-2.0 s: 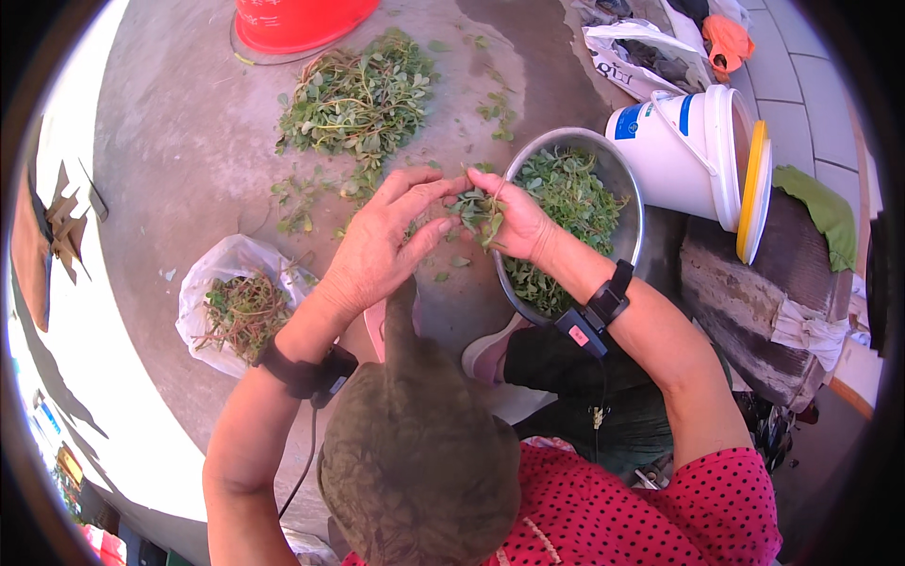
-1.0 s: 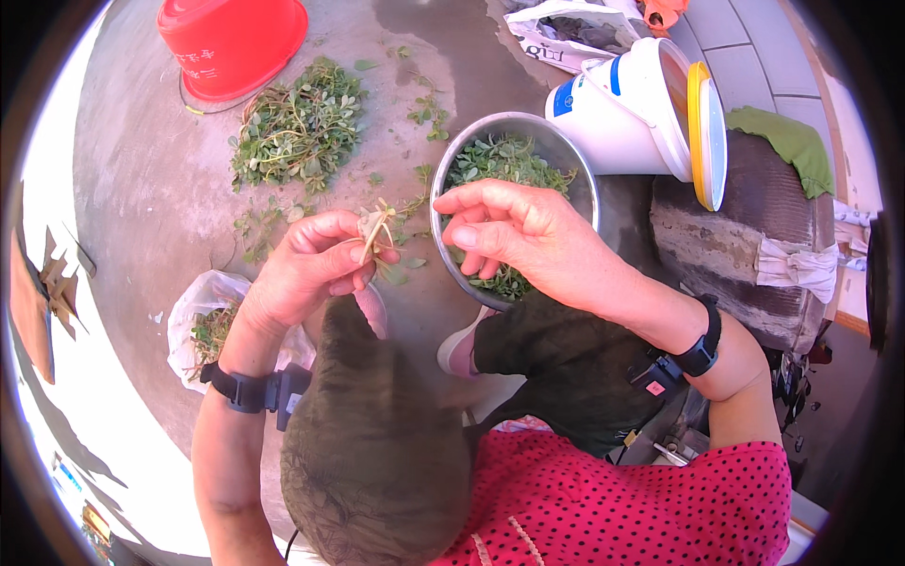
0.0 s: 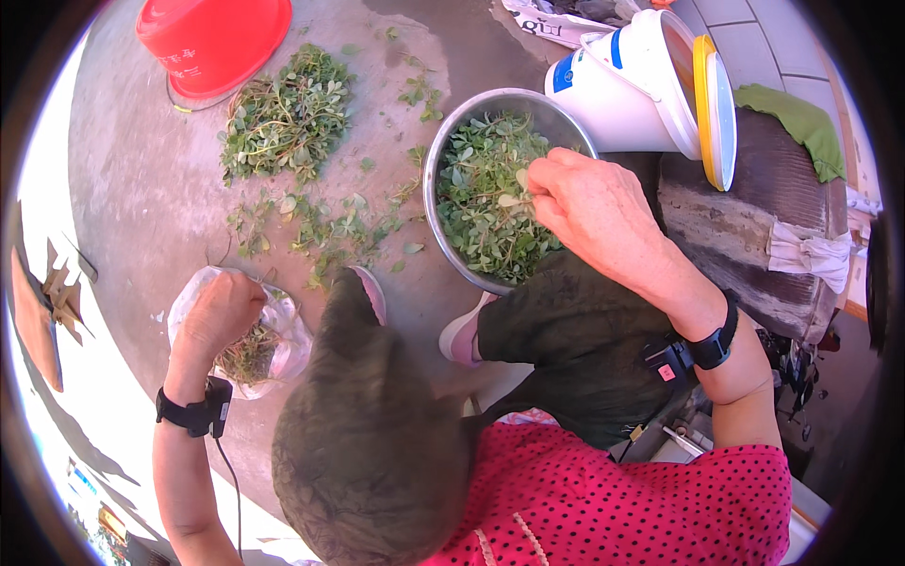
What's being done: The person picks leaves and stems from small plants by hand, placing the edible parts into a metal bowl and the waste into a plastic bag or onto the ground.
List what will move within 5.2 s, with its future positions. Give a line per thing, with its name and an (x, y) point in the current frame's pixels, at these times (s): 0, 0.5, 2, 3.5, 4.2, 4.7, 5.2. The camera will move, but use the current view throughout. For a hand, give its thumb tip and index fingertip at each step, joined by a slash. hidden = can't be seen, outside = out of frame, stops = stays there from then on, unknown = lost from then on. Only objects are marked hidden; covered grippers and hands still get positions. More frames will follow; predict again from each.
leafy plant with pale green stems: hidden hidden hidden (250, 151) (257, 231) (269, 269) (296, 248)
left hand: (257, 295)/(264, 284) (340, 224)/(341, 214) (285, 279)/(279, 241) (263, 197)/(262, 178) (147, 297)/(137, 259) (183, 207)/(194, 214) (244, 250)/(258, 238)
right hand: (547, 205)/(550, 197) (521, 234)/(522, 209) (521, 210)/(521, 189) (475, 236)/(467, 210) (261, 213)/(267, 196) (243, 232)/(254, 222) (261, 199)/(275, 187)

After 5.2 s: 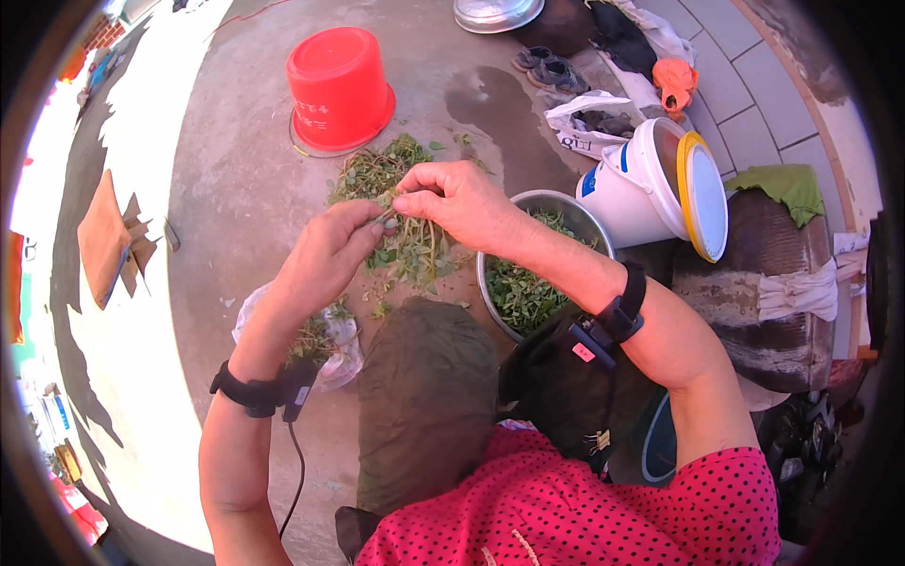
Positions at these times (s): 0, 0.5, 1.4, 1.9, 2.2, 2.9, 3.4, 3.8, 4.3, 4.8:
leafy plant with pale green stems: (407, 238) (412, 230) (403, 227) (410, 223) (415, 223) (420, 222) (425, 205) (425, 211) (435, 198) (501, 146)
left hand: (380, 227)/(384, 229) (381, 221)/(389, 223) (371, 208)/(385, 209) (362, 212)/(380, 211) (395, 220)/(409, 212) (387, 210)/(395, 215) (421, 207)/(418, 204) (391, 201)/(390, 199) (430, 210)/(446, 212) (437, 205)/(447, 209)
right hand: (400, 203)/(403, 204) (404, 183)/(405, 191) (398, 192)/(421, 202) (402, 184)/(411, 194) (411, 182)/(426, 186) (411, 206)/(418, 201) (421, 181)/(435, 177) (419, 195)/(430, 187) (428, 187)/(441, 179) (494, 152)/(504, 146)

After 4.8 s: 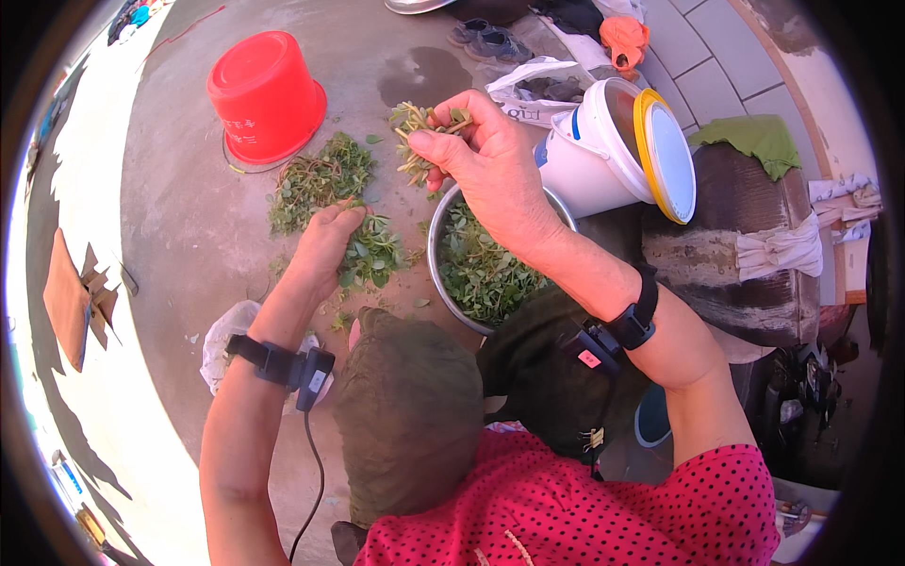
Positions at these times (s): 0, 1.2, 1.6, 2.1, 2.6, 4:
large leafy plant with thick reddish stems: hidden hidden (328, 218) (285, 220) (286, 198) (328, 245)
left hand: (370, 211)/(382, 212) (287, 213)/(278, 203) (308, 217)/(309, 225) (249, 220)/(257, 211) (254, 232)/(267, 208) (260, 219)/(286, 213)
right hand: (411, 149)/(424, 138) (439, 278)/(431, 254) (457, 273)/(452, 255) (393, 245)/(390, 227) (299, 173)/(301, 172) (309, 226)/(283, 210)

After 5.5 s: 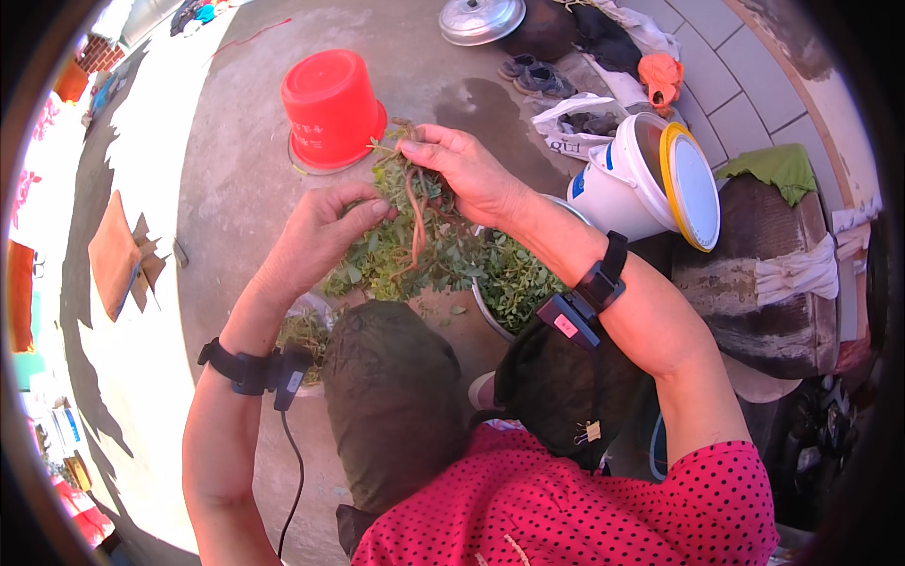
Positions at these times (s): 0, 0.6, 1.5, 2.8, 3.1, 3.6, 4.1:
large leafy plant with thick reddish stems: (421, 205) (428, 201) (427, 192) (429, 189) (444, 181) (435, 183) (437, 188)
bunch of plucked leafy tips: hidden hidden (346, 278) (374, 265) (368, 272) (332, 257) (369, 261)
left hand: (381, 205)/(388, 214) (384, 206)/(398, 220) (368, 223)/(380, 234) (397, 225)/(396, 210) (362, 238)/(368, 245) (321, 214)/(330, 215) (402, 217)/(403, 205)
right hand: (405, 146)/(393, 151) (424, 127)/(420, 134) (437, 127)/(437, 139) (454, 115)/(449, 119) (475, 117)/(473, 124) (473, 107)/(467, 112) (469, 120)/(460, 125)

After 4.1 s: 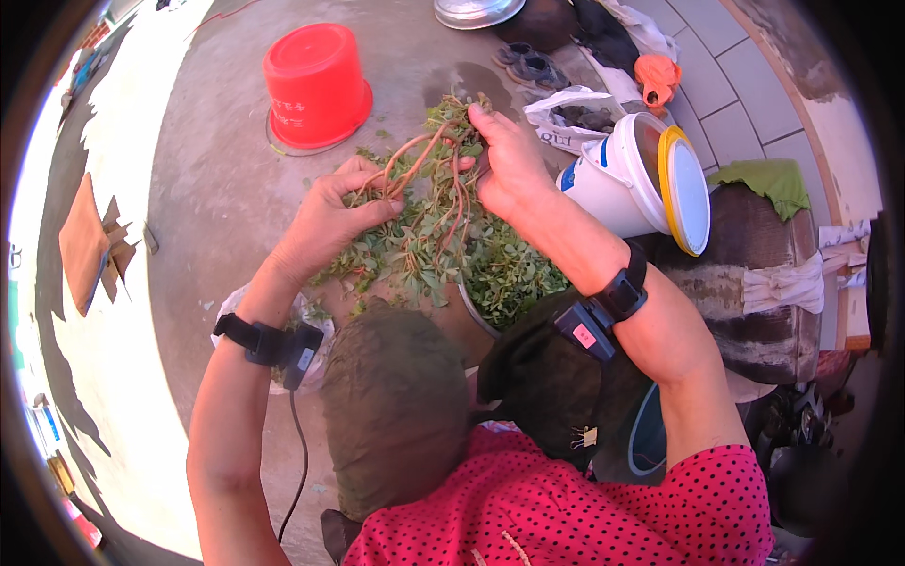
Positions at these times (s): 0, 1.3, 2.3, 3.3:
large leafy plant with thick reddish stems: (434, 177) (523, 126) (451, 138) (417, 158)
bunch of plucked leafy tips: (356, 255) (376, 228) (387, 235) (355, 228)
left hand: (395, 207)/(396, 194) (379, 182)/(392, 192) (420, 190)/(417, 174) (367, 162)/(382, 168)
right hand: (474, 106)/(464, 110) (603, 68)/(584, 68) (488, 91)/(473, 97) (453, 101)/(427, 109)

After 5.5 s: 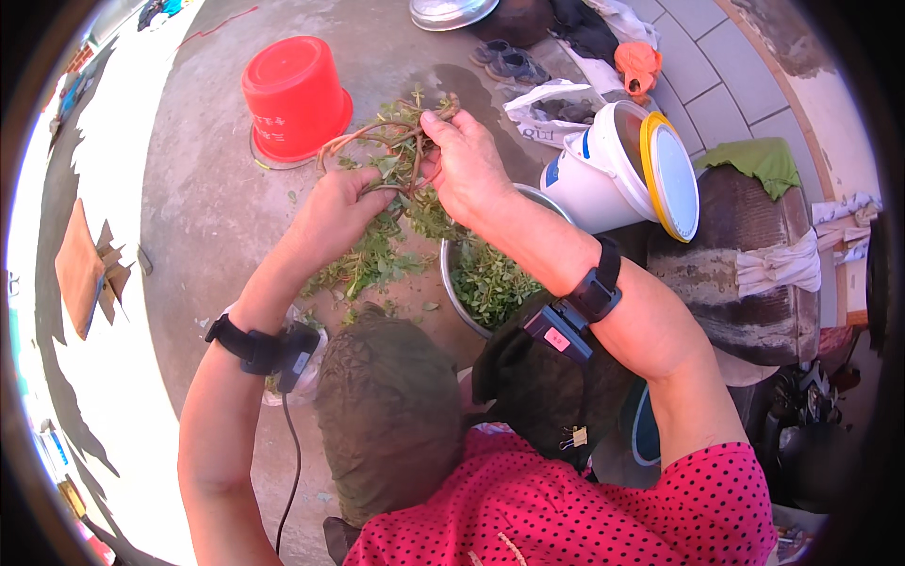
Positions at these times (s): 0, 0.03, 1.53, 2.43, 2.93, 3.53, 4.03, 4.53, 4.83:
large leafy plant with thick reddish stems: (404, 156) (404, 156) (384, 185) (252, 342) (252, 342) hidden hidden hidden hidden
leafy sprig with long tan stem: hidden hidden hidden hidden (323, 305) (318, 292) (330, 279) (323, 285) (297, 321)
bunch of plucked leafy tips: (365, 248) (365, 248) (347, 303) (185, 334) (216, 281) (308, 329) (301, 320) (314, 342) (243, 333)
left hand: (388, 194)/(385, 192) (383, 192)/(378, 191) (368, 272)/(372, 280) (166, 320)/(178, 310) (193, 272)/(202, 267) (313, 282)/(320, 281) (292, 275)/(310, 278) (297, 306)/(301, 306) (228, 305)/(239, 302)
right hand: (428, 113)/(418, 124) (425, 116)/(418, 124) (431, 136)/(414, 141) (276, 323)/(275, 300) (318, 304)/(316, 308) (310, 268)/(319, 267) (324, 242)/(328, 254) (326, 264)/(326, 271) (299, 304)/(306, 301)

